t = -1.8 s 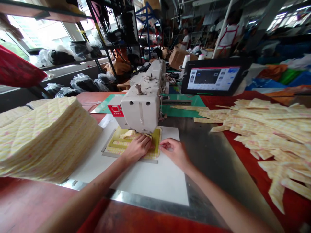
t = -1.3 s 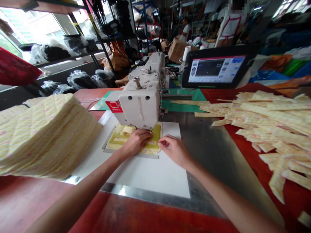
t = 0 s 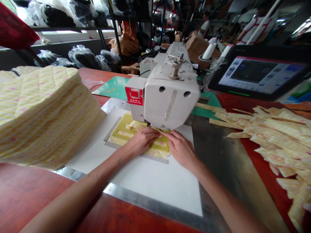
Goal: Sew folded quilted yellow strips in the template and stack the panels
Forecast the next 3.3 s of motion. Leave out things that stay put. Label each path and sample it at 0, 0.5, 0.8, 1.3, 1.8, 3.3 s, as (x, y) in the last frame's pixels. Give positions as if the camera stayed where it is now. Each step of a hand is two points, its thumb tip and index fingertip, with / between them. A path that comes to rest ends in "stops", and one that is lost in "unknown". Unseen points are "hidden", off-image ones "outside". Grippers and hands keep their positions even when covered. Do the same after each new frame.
quilted yellow fabric panel: (141, 137) (140, 137) (140, 137) (145, 136) (140, 136) (195, 164)
folded yellow fabric strip: (142, 126) (141, 126) (141, 126) (145, 127) (141, 125) (202, 151)
left hand: (153, 138)/(162, 137) (152, 138)/(162, 137) (151, 139)/(161, 137) (156, 137)/(162, 136) (150, 135)/(155, 136) (151, 189)/(161, 183)
right hand: (170, 139)/(160, 132) (169, 141)/(160, 137) (170, 141)/(161, 138) (174, 141)/(165, 136) (167, 143)/(160, 142) (230, 206)/(241, 214)

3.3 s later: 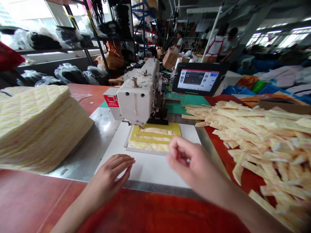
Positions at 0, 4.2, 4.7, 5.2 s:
right hand: (171, 158)/(176, 161) (280, 159)/(208, 167) (295, 166)/(214, 168) (294, 164)/(208, 164)

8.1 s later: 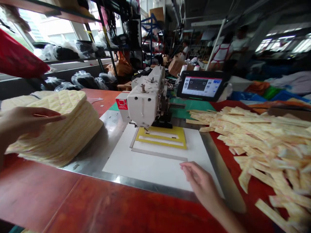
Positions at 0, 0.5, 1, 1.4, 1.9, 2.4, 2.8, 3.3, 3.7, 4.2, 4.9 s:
quilted yellow fabric panel: hidden hidden (150, 177) (162, 148) (159, 141) (159, 142) (160, 142) (159, 143) (158, 145) (160, 141) (160, 141)
folded yellow fabric strip: hidden hidden hidden hidden hidden hidden hidden hidden hidden (243, 172) (225, 165)
right hand: (184, 170)/(181, 168) (163, 173)/(163, 155) (198, 206)/(184, 197) (197, 171)/(186, 164) (188, 160)/(180, 156) (186, 160)/(180, 155) (186, 158)/(182, 154) (189, 160)/(184, 158) (188, 159)/(183, 155) (240, 161)/(234, 158) (222, 170)/(221, 166)

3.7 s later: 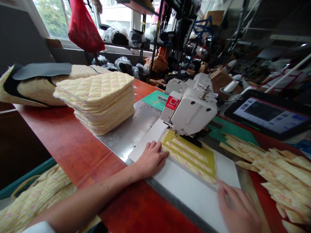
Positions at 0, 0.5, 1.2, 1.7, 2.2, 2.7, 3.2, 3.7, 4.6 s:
folded yellow fabric strip: hidden outside (281, 228) (186, 195) (209, 217) (193, 215) (199, 225) (200, 228) (199, 227)
left hand: (167, 157)/(170, 155) (165, 157)/(166, 155) (183, 181)/(181, 171) (195, 163)/(189, 167) (205, 180)/(196, 174) (204, 181)/(198, 176) (204, 184)/(198, 182) (206, 189)/(200, 189) (205, 188)/(197, 184)
right hand: (221, 190)/(215, 183) outside/(290, 224) outside/(273, 226) (187, 211)/(183, 207) (207, 182)/(199, 186) (197, 190)/(190, 187) (203, 189)/(197, 188) (206, 190)/(201, 192) (203, 186)/(196, 187)

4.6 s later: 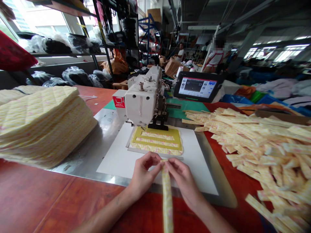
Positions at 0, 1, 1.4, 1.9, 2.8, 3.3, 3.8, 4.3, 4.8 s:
folded yellow fabric strip: (167, 197) (161, 132) (163, 137) (163, 136) (167, 137) (165, 133) (167, 137) (163, 134) (138, 134)
left hand: (166, 163)/(161, 163) (153, 156)/(155, 159) (153, 159)/(156, 163) (142, 142)/(147, 137) (144, 141)/(147, 138) (140, 138)/(143, 138) (141, 142)/(144, 141) (139, 141)/(140, 139) (149, 148)/(153, 138)
right hand: (165, 162)/(164, 165) (145, 136)/(142, 138) (146, 136)/(141, 137) (149, 139)/(140, 136) (157, 139)/(149, 137) (155, 137)/(147, 133) (157, 142)/(149, 137) (172, 138)/(165, 136) (155, 142)/(150, 143)

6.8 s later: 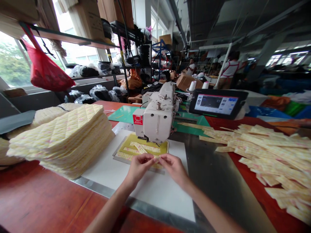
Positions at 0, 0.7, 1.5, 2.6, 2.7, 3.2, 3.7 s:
folded yellow fabric strip: (144, 152) (144, 143) (142, 143) (142, 145) (142, 145) (142, 145) (144, 145)
left hand: (157, 158)/(156, 160) (158, 157)/(160, 155) (158, 154)/(160, 153) (152, 152)/(159, 153) (152, 152)/(159, 152) (149, 152)/(158, 152) (147, 151)/(154, 150)
right hand: (159, 159)/(157, 160) (176, 150)/(169, 153) (176, 149)/(168, 154) (164, 158)/(158, 154) (164, 158)/(158, 154) (164, 157)/(158, 154) (166, 157)/(159, 152)

